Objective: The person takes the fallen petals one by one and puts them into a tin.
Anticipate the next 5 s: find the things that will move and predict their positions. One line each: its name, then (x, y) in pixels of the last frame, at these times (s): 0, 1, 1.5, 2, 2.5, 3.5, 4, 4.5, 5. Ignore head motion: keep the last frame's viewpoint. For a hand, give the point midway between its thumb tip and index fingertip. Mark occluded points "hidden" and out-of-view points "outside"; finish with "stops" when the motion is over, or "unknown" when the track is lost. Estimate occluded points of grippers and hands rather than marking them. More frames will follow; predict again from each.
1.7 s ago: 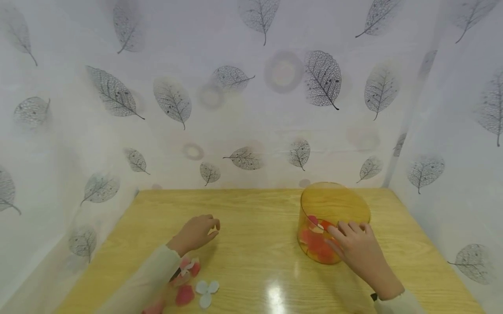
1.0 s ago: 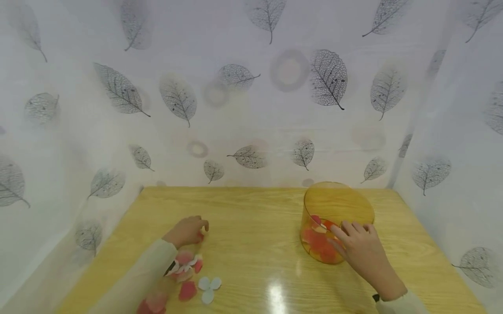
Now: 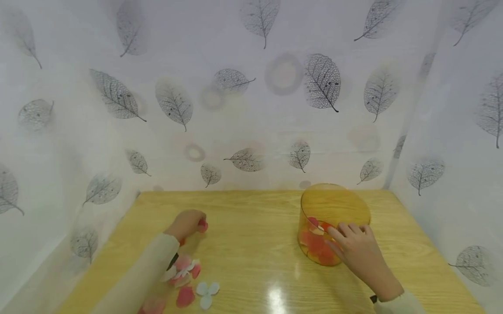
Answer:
deep pink petal: (203, 227) (310, 194) (331, 200) hidden hidden hidden hidden hidden hidden
red petal: (182, 242) (182, 242) (182, 242) (182, 242) (182, 242) (182, 242) (178, 239) (180, 239) (211, 215)
left hand: (203, 228) (311, 196) (333, 204) (342, 206) (316, 202) (179, 241) (178, 242) (180, 241) (212, 220)

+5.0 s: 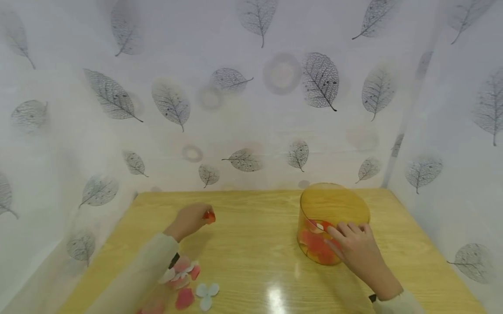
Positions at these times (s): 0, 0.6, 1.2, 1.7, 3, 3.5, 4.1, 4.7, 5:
red petal: (210, 217) (289, 195) (331, 207) hidden hidden hidden hidden hidden hidden
pink petal: (161, 264) (161, 264) (161, 264) (161, 264) (161, 264) (161, 264) (161, 264) (163, 258) (169, 250)
left hand: (211, 220) (289, 198) (331, 208) (332, 214) (219, 244) (180, 250) (163, 261) (162, 261) (172, 250)

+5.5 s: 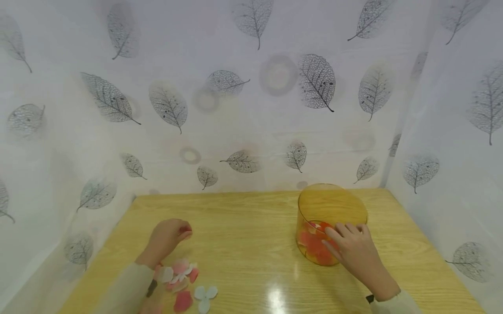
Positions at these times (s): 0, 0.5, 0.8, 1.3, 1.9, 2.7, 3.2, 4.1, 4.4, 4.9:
pink petal: (186, 232) (250, 201) (296, 193) (324, 192) hidden hidden hidden hidden hidden hidden
white four-petal flower: (183, 274) (183, 274) (183, 274) (183, 274) (183, 274) (183, 274) (183, 274) (209, 239) (219, 252) (220, 251)
crimson petal: hidden hidden hidden hidden hidden hidden hidden (199, 248) (205, 260) (205, 260)
pink and white petal: (193, 275) (193, 275) (193, 275) (193, 275) (193, 275) (193, 275) (193, 275) (203, 259) hidden hidden
white petal: (167, 273) (167, 273) (167, 273) (167, 273) (167, 273) hidden hidden (185, 257) hidden hidden
left hand: (191, 234) (259, 204) (301, 197) (327, 197) (319, 200) (199, 269) (189, 267) (205, 234) (209, 241) (216, 250)

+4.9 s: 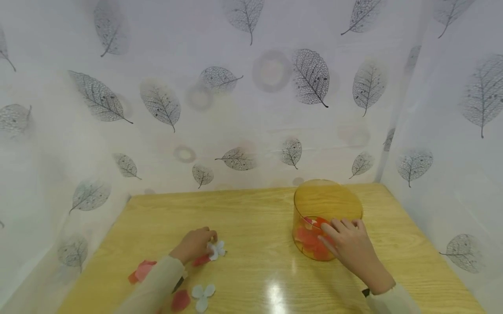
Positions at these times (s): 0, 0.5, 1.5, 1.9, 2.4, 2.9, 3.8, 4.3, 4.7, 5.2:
white four-petal flower: (216, 249) (220, 247) (215, 254) (215, 244) (260, 200) (313, 197) (309, 236) stops
left hand: (213, 248) (219, 245) (219, 248) (219, 234) (266, 197) (318, 192) (286, 202) (213, 229) (199, 247) (200, 249)

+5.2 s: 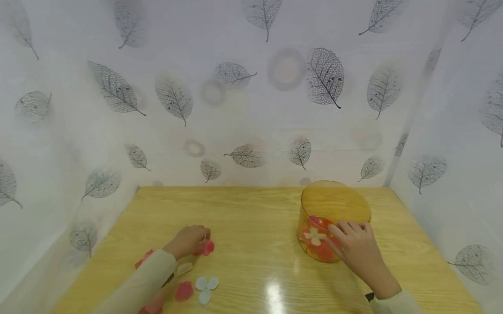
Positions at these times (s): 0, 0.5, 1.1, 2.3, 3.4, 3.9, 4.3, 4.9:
crimson petal: (205, 249) (205, 247) (238, 215) (334, 219) hidden hidden hidden hidden
pink and white petal: (211, 246) (211, 246) (211, 246) (211, 246) (211, 246) (211, 246) (209, 247) (217, 232)
left hand: (206, 243) (203, 241) (234, 215) (343, 201) (242, 228) (204, 249) (205, 247) (216, 233)

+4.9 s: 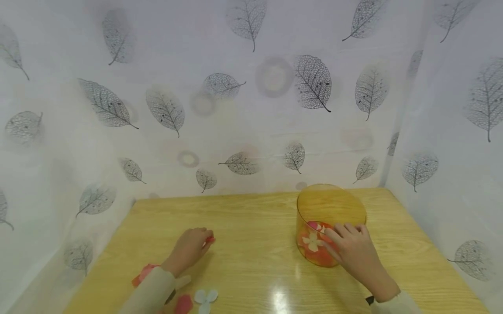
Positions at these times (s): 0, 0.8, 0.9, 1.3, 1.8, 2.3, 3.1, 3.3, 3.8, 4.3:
pink and white petal: (209, 240) (320, 202) (324, 202) hidden hidden hidden hidden hidden hidden hidden
light pink petal: (197, 250) (197, 250) (197, 250) (197, 250) (197, 250) (197, 250) (197, 250) (197, 247) (197, 247) (242, 217)
left hand: (213, 242) (323, 206) (328, 207) (331, 210) (331, 199) (254, 219) (197, 247) (196, 247) (200, 246) (244, 220)

